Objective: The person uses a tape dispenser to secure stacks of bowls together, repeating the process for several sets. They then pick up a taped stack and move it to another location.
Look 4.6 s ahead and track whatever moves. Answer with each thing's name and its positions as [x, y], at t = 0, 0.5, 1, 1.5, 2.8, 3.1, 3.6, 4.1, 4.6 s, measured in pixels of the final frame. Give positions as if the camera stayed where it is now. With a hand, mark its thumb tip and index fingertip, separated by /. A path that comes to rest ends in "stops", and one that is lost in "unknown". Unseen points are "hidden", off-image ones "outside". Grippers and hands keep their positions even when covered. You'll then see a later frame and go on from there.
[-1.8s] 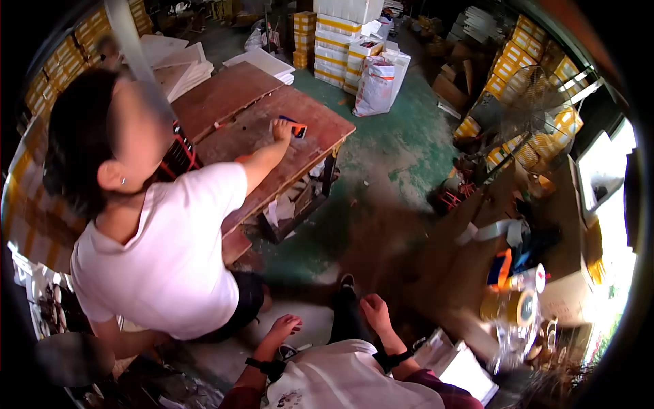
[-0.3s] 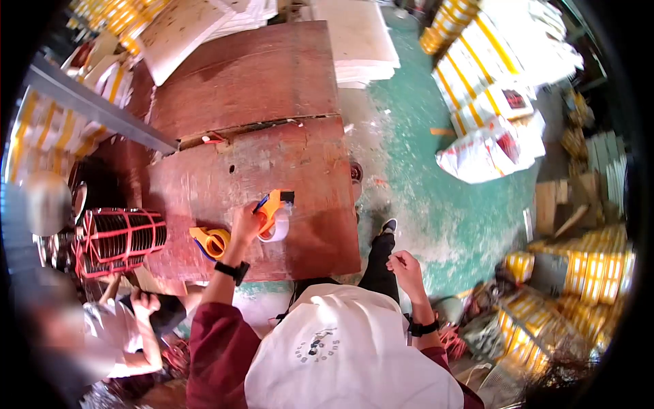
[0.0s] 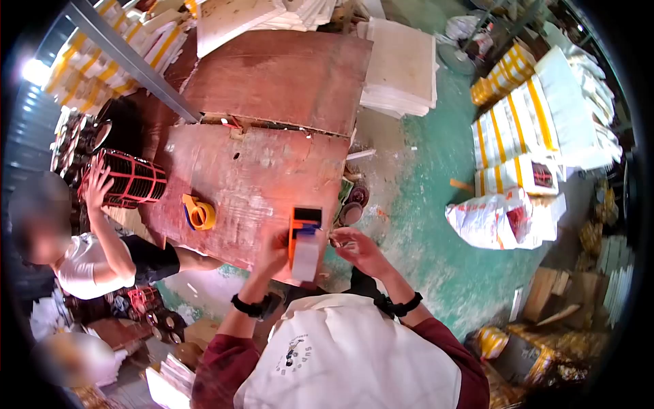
blue and orange tape dispenser: [305, 241] [355, 276] [341, 211] [375, 126] [352, 200] [346, 176] [355, 99] [349, 29] [355, 69]
left hand: [302, 246]/[306, 234] [362, 271]/[363, 254] [354, 238]/[335, 210] [372, 159]/[356, 164] [365, 197]/[356, 193] [348, 215]/[345, 213] [348, 181]/[347, 182] [343, 129]/[343, 132] [341, 188]/[351, 188]
right hand: [338, 250]/[335, 236] [361, 278]/[344, 254] [367, 222]/[363, 199] [375, 163]/[359, 147] [394, 179]/[380, 191] [397, 176]/[379, 172] [384, 142]/[372, 139] [367, 85]/[358, 85] [365, 95]/[362, 93]

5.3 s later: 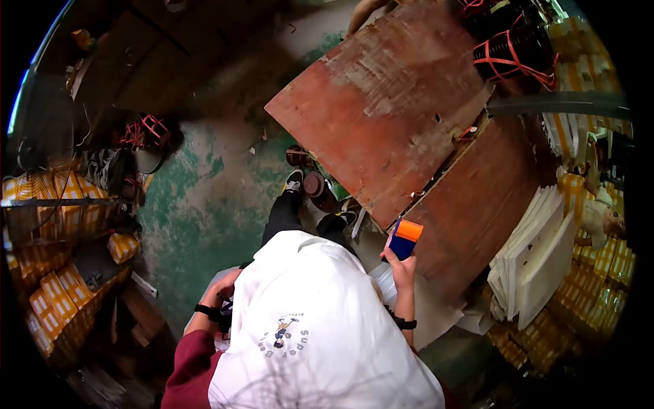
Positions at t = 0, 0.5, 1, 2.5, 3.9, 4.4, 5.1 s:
blue and orange tape dispenser: [405, 239] [381, 247] [390, 264] [384, 250] [399, 249] stops
left hand: [253, 271]/[260, 272] [236, 212]/[233, 215] [247, 197]/[246, 201] [260, 186]/[257, 183] [301, 184]/[295, 179] [296, 189]/[292, 185] [289, 187]/[285, 184]
right hand: [387, 248]/[389, 245] [361, 250]/[364, 250] [373, 267]/[374, 267] [368, 255]/[376, 250] [381, 254]/[388, 251] [383, 259]/[386, 257] [379, 256]/[382, 255]

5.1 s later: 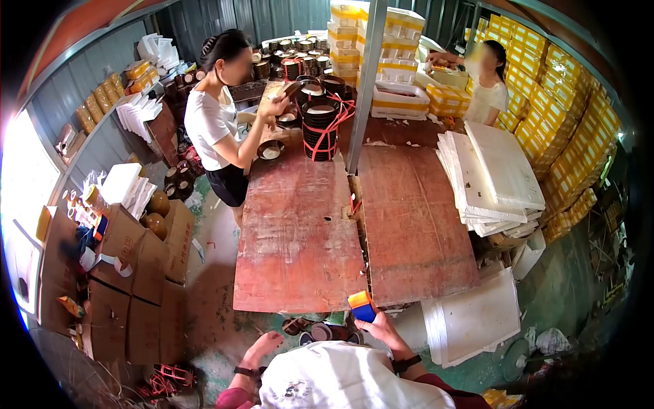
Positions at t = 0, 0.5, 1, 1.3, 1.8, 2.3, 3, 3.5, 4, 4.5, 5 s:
left hand: [283, 338]/[281, 339] [283, 335]/[281, 338] [281, 336]/[277, 337] [274, 330]/[271, 331] [257, 323]/[259, 328] [262, 338]/[266, 342] [264, 369]/[262, 369] [272, 362]/[266, 363] stops

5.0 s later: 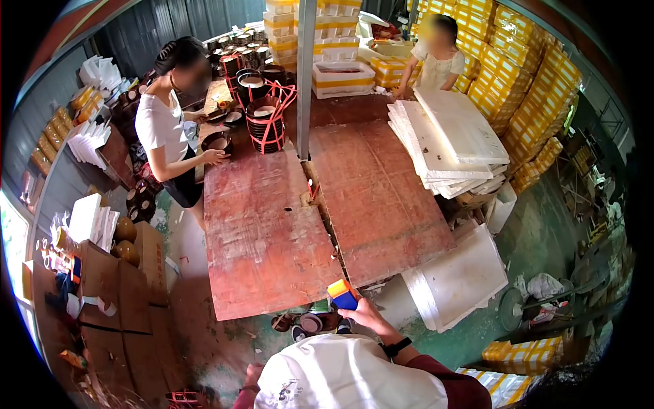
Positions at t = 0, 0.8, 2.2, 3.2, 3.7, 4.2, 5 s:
blue and orange tape dispenser: [343, 296] [335, 295] [339, 294] [301, 316] [293, 343] [287, 363] [207, 317]
left hand: [265, 365]/[263, 367] [269, 378]/[272, 381] [259, 362]/[261, 365] [258, 318]/[262, 321] [254, 337]/[267, 341] [264, 363]/[264, 362] [189, 301]/[188, 303]
right hand: [339, 309]/[344, 304] [331, 309]/[334, 306] [335, 308]/[339, 306] [302, 339]/[300, 323] [302, 365]/[294, 347] [298, 381]/[285, 361] [206, 336]/[214, 324]

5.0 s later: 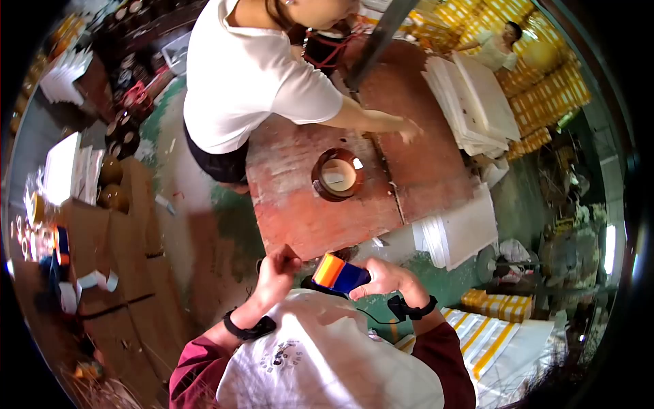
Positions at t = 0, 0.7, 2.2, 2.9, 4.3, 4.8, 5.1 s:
blue and orange tape dispenser: [339, 275] [389, 271] [330, 197] [349, 147] [336, 138] [357, 140] [373, 150]
left hand: [297, 260]/[298, 263] [361, 255]/[355, 262] [299, 186]/[290, 191] [267, 168]/[266, 176] [308, 184]/[302, 190] [305, 171]/[301, 169] [328, 161]/[318, 151]
right hand: [352, 299]/[344, 281] [405, 292]/[389, 269] [343, 215]/[341, 210] [361, 155]/[367, 155] [345, 143]/[351, 143] [357, 138]/[372, 145] [373, 149]/[385, 157]

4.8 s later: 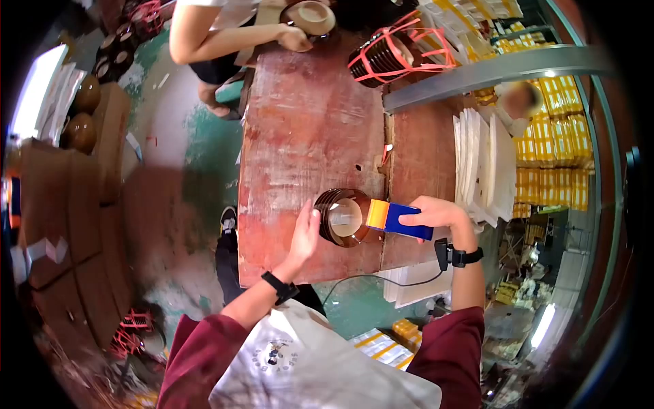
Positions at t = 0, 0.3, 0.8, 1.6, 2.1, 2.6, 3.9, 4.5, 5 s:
blue and orange tape dispenser: [398, 220] [402, 226] [400, 229] [410, 228] [395, 231] [396, 229] [400, 234] [373, 226] [376, 230]
left hand: [316, 212]/[309, 200] [349, 215]/[340, 195] [357, 217]/[345, 197] [359, 250]/[374, 201] stops
right hand: [401, 223]/[409, 231] [405, 230]/[409, 236] [404, 229]/[399, 234] [414, 230]/[410, 234] [396, 232]/[398, 228] [397, 231]/[399, 229] [401, 235]/[403, 232] [374, 228]/[378, 221] [376, 231]/[380, 225]

